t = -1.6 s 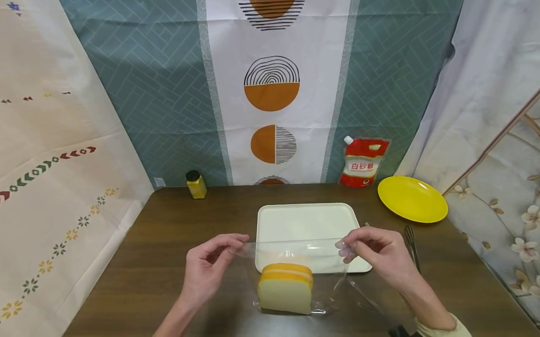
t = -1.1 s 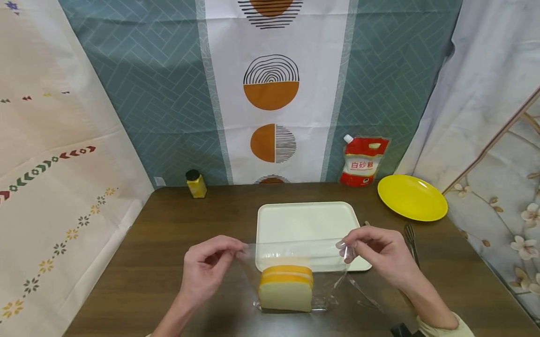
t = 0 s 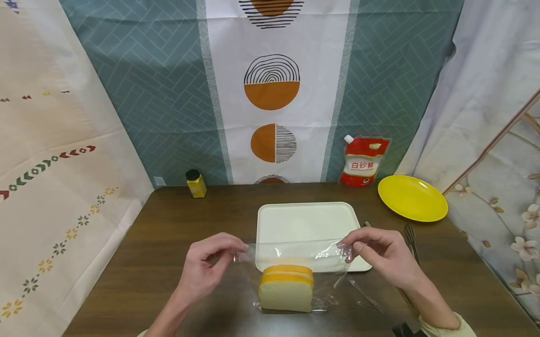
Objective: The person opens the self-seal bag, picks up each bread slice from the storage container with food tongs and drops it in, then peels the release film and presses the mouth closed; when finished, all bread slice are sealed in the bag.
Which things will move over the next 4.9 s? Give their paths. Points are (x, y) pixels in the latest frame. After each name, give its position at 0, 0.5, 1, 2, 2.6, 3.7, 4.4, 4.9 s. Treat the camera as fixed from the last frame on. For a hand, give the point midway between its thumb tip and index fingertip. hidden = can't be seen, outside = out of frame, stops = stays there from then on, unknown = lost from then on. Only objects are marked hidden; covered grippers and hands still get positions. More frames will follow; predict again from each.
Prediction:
left hand: (236, 252) (235, 253) (242, 254) (243, 244) (244, 243) (244, 241) (249, 251) (251, 254)
right hand: (347, 246) (347, 245) (347, 245) (345, 244) (344, 242) (344, 237) (334, 237) (267, 256)

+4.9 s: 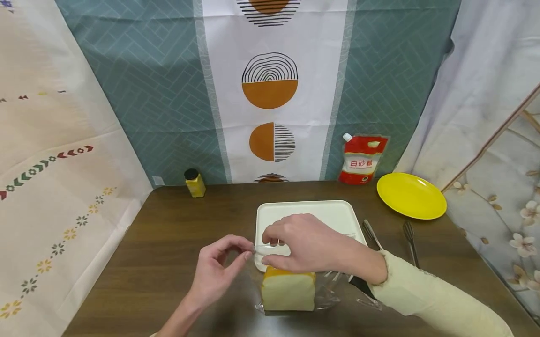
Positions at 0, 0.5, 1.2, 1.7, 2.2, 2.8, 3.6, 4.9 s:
clear self-seal bag with bread slices: (292, 279) (292, 280) (292, 280) (288, 280) (287, 280) (287, 282) (287, 283) (279, 272)
left hand: (249, 253) (254, 255) (252, 258) (247, 259) (245, 258) (243, 259) (242, 259) (228, 250)
right hand: (265, 255) (264, 258) (287, 255) (305, 252) (315, 254) (321, 257) (324, 256) (328, 242)

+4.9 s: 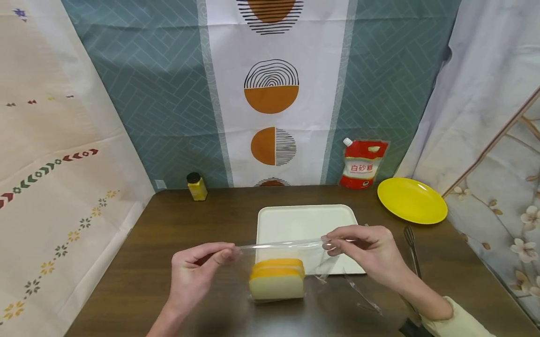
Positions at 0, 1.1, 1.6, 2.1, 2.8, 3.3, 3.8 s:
clear self-seal bag with bread slices: (279, 273) (231, 270) (201, 259) (203, 248) (212, 237) (213, 239) hidden
left hand: (230, 251) (172, 240) (142, 237) (164, 209) (188, 195) (189, 202) unknown
right hand: (329, 244) (270, 232) (232, 234) (231, 204) (243, 197) (243, 201) unknown

